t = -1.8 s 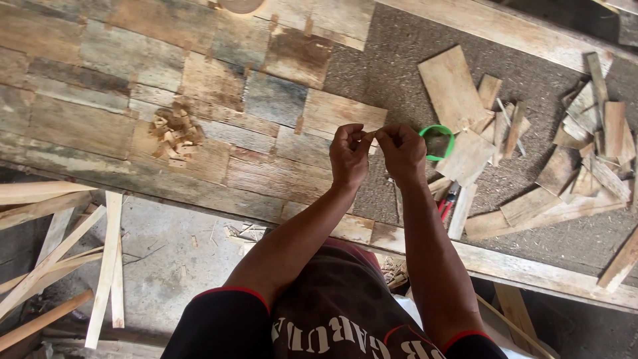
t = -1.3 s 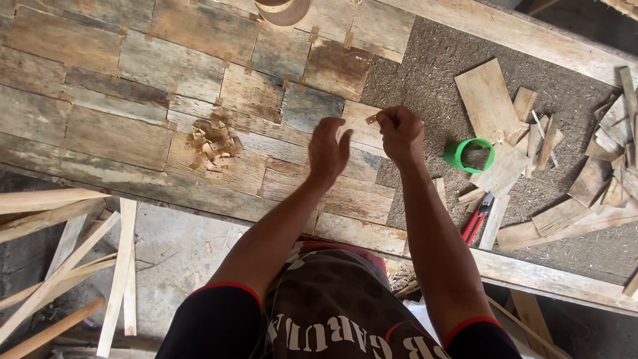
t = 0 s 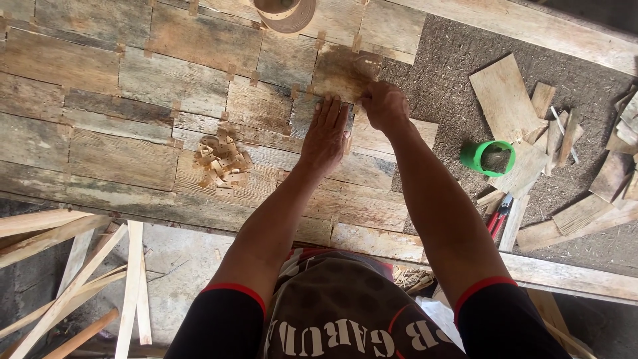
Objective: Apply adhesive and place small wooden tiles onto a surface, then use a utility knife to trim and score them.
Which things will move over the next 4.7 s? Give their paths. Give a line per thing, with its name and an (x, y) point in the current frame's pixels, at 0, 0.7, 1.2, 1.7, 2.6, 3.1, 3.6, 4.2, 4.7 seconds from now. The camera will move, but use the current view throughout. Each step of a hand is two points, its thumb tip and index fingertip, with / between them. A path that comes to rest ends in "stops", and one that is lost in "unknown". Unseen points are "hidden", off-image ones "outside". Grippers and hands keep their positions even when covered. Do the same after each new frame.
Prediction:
small brown tape strip: (357, 106) (357, 105) (356, 103) (356, 95) (363, 95) stops
left hand: (348, 131)/(343, 100) (349, 131)/(357, 104) (350, 132)/(356, 102) (350, 132)/(355, 103) (338, 127)/(339, 94) (326, 114)/(316, 78) (235, 202)/(241, 207) (236, 186)/(228, 188) (223, 184)/(215, 183)
right hand: (357, 99)/(363, 102) (357, 99)/(363, 104) (360, 97)/(372, 95) (355, 94)/(374, 95) (357, 113)/(372, 91) (395, 163)/(396, 163) (378, 219)/(378, 217) (345, 231)/(345, 224) (351, 238)/(352, 231)

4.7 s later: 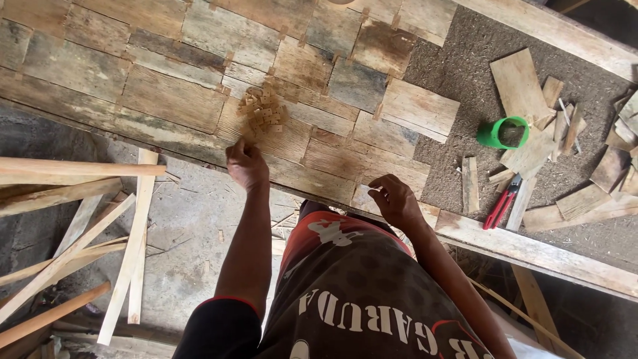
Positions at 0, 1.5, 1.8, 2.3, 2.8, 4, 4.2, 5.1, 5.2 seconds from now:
small brown tape strip: hidden (437, 187) (466, 178) (515, 153) (522, 144) (539, 143) (538, 144) (528, 143) (529, 142)
left hand: (254, 142)/(247, 140) (441, 190)/(439, 174) (465, 175)/(460, 174) (510, 154)/(507, 154) (520, 138)/(497, 118) (535, 141)/(528, 124) (530, 141)/(525, 123) (527, 134)/(531, 121) (524, 135)/(525, 119)
right hand: (372, 192)/(372, 187) (445, 189)/(440, 189) (481, 179)/(474, 177) (523, 157)/(522, 156) (536, 147)/(550, 138) (552, 146)/(569, 138) (552, 146)/(570, 136) (530, 141)/(533, 142) (540, 140)/(541, 141)

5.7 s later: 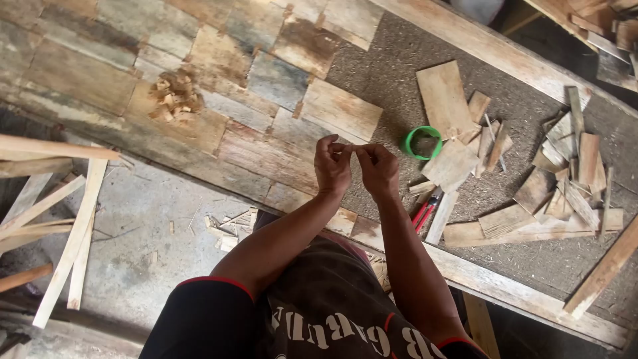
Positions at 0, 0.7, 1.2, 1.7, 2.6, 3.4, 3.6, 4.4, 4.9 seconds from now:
small brown tape strip: (352, 148) (283, 105) (273, 104) (274, 102) (273, 95) (270, 94) (272, 97) (276, 104) (276, 104)
left hand: (352, 146)/(339, 136) (279, 145)/(266, 119) (280, 141)/(268, 108) (280, 142)/(271, 111) (277, 138)/(266, 106) (274, 137)/(262, 105) (274, 137)/(263, 103) (279, 151)/(260, 110) (288, 206)/(272, 167)
right hand: (360, 150)/(361, 149) (277, 104)/(281, 104) (271, 97)/(276, 97) (272, 95)/(275, 95) (272, 90)/(286, 83) (273, 77)/(284, 84) (270, 97)/(285, 85) (376, 162)/(413, 159) (399, 147)/(455, 132)

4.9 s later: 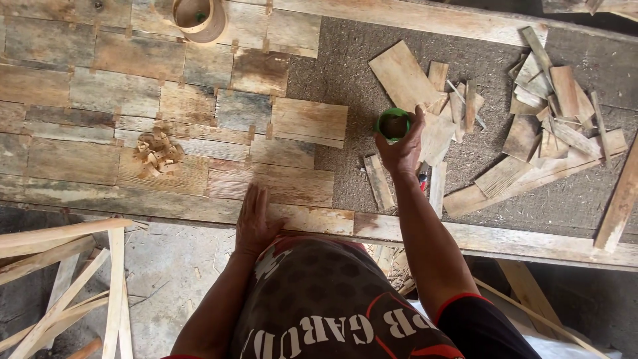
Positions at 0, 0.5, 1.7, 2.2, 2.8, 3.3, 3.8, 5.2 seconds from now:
green plastic cup: (395, 125) (463, 95) (500, 82) stops
large pale rectangular wooden tile: (403, 78) (403, 78) (403, 78) (398, 77) (311, 81) (303, 83) (303, 82) (314, 91)
left hand: (288, 217)/(263, 186) (294, 221)/(267, 189) (295, 209)/(257, 183) (285, 178)/(262, 154) (285, 118)/(266, 92) (284, 115)/(268, 89) (284, 115)/(270, 88) (284, 115)/(274, 94)
right hand: (375, 135)/(421, 106) (445, 93)/(495, 79) (446, 82)/(465, 62) (394, 114)/(422, 72) (331, 103)/(327, 61) (318, 106)/(311, 65) (318, 107)/(311, 65) (345, 97)/(349, 96)

